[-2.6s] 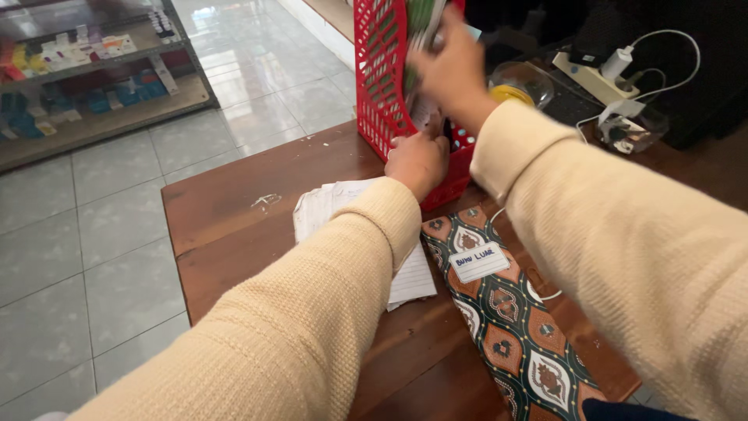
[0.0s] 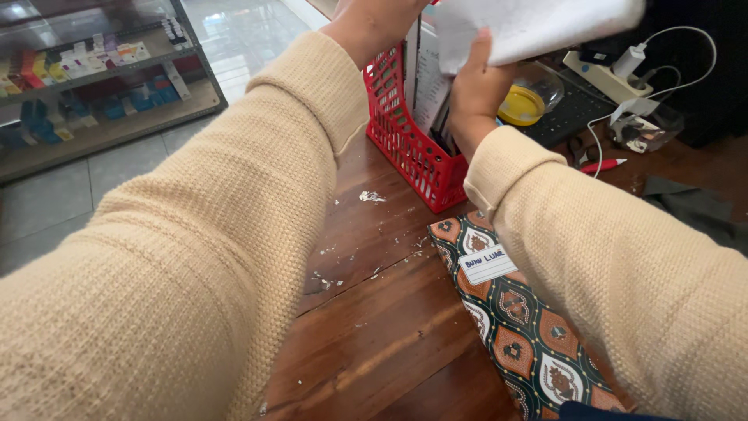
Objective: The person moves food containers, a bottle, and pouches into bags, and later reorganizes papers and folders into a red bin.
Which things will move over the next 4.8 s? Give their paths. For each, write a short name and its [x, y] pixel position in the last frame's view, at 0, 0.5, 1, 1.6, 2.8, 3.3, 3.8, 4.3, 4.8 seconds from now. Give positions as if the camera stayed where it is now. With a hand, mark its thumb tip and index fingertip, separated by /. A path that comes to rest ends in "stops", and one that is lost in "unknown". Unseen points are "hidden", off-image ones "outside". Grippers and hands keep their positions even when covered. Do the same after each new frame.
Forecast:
stack of white lined papers: [532, 26] [437, 51] [428, 66] [449, 96] stops
batik patterned long notebook: [519, 313] [519, 313] [519, 313] [511, 350] [516, 65] [422, 68] [434, 71] [443, 83] [443, 83]
red and white pen: [602, 166] [602, 166] [602, 166] [602, 166] [602, 166] [602, 166] [602, 166] [602, 166] [604, 182]
right hand: [482, 31]/[481, 30] [421, 67]/[427, 57] [428, 117]/[441, 84] [497, 307]/[517, 315] outside [438, 6]/[445, 11] [451, 68]/[462, 47] [587, 223]/[591, 209] [577, 156]/[586, 146]

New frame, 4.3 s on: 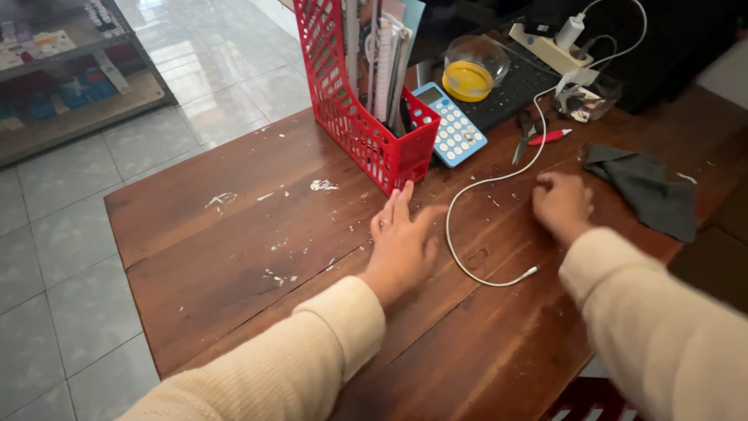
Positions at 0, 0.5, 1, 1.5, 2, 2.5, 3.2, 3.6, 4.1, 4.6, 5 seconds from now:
black-handled scissors: [524, 132] [522, 133] [528, 157] [531, 30] [412, 105] stops
red and white pen: [548, 137] [551, 151] [553, 163] [525, 36] [472, 123] [425, 100] [397, 107] [389, 124] hidden hidden hidden
small clear plastic container of odds and ends: [587, 97] [587, 97] [587, 97] [587, 97] [587, 97] [587, 97] [587, 97] [587, 97] [591, 95] [592, 96] [521, 59]
left hand: [432, 240]/[442, 207] [461, 246]/[464, 221] [460, 243]/[460, 214] [459, 243]/[458, 215] [461, 243]/[459, 215] [462, 244]/[459, 216] [393, 92]/[388, 97] [397, 128]/[387, 126] [463, 220]/[469, 191] [480, 248]/[471, 213] [475, 245]/[466, 217]
right hand: [536, 191]/[540, 177] [526, 128]/[534, 117] [535, 139]/[542, 138] [498, 24]/[517, 18] [475, 67]/[493, 14] [424, 82]/[455, 27] [445, 120]/[450, 119] [443, 148]/[449, 137] [553, 116]/[566, 103] [590, 112]/[601, 106] [530, 69]/[539, 62]

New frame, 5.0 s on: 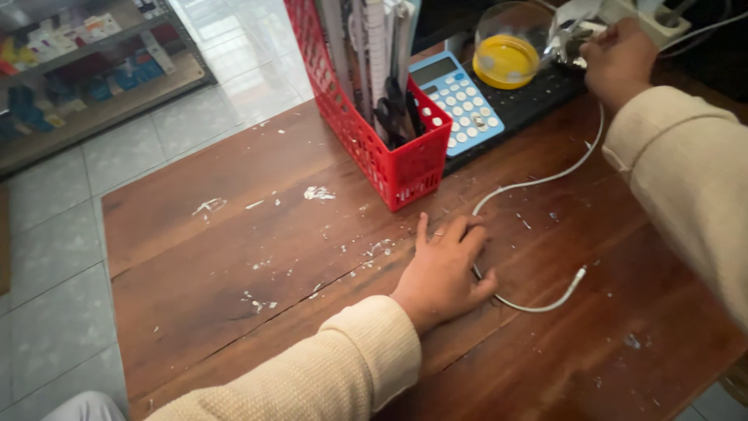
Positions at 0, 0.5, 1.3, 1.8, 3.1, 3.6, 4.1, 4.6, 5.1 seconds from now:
white charging cable: [520, 185] [533, 202] [643, 224] [681, 117] outside [605, 13] [582, 4] [526, 14] outside
left hand: [491, 276]/[484, 240] [497, 268]/[501, 259] [540, 203]/[554, 196] [589, 122]/[603, 98] [533, 195]/[532, 179] [537, 192]/[536, 181] [536, 194]/[536, 186] stops
right hand: [590, 47]/[603, 38] [545, 158]/[542, 149] [616, 222]/[589, 178] [676, 137]/[651, 126] outside [625, 9]/[633, 15] outside outside outside/[522, 4]

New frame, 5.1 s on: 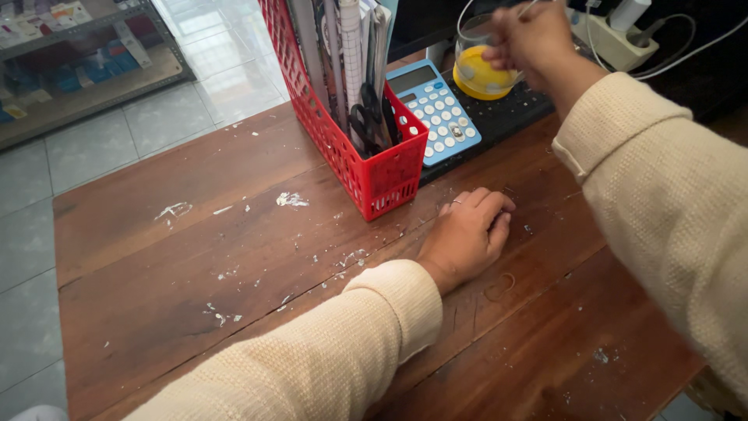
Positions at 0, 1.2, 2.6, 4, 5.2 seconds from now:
white charging cable: [526, 9] [523, 89] stops
dark grey cloth: [713, 235] [713, 235] [593, 233] [460, 244] outside
left hand: [506, 218]/[508, 210] [500, 222]/[506, 210] [489, 290]/[483, 276] [341, 388]/[332, 384] outside
right hand: [506, 10]/[499, 23] [517, 86]/[513, 87] [550, 253]/[545, 216] [430, 246]/[436, 221] [714, 376]/[645, 359]

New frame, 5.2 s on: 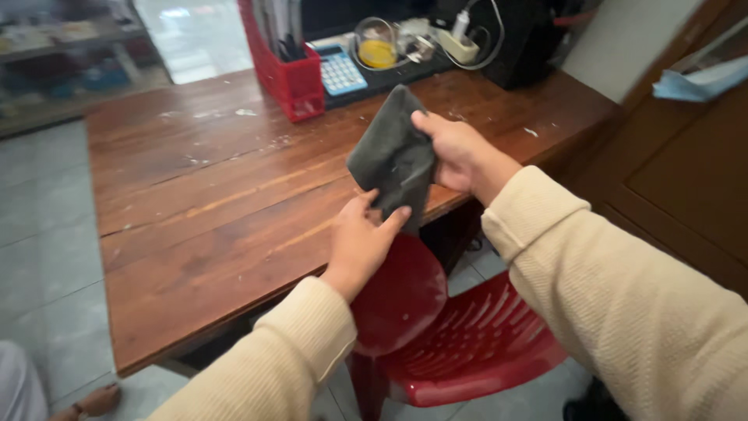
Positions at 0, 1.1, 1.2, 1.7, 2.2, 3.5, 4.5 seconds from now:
dark grey cloth: [394, 158] [420, 143] [441, 138] [563, 86] [497, 148] [503, 122] [503, 122]
thin rubber band: hidden hidden hidden hidden hidden [674, 99] outside
left hand: [398, 210]/[378, 193] [446, 172]/[433, 163] [465, 168]/[452, 154] [504, 145]/[489, 129] [505, 149]/[492, 134] [645, 96]/[650, 105] outside
right hand: [417, 119]/[399, 125] [439, 155]/[427, 146] [465, 143]/[453, 136] [568, 94]/[565, 85] [538, 152]/[521, 141] [696, 86]/[699, 91] outside

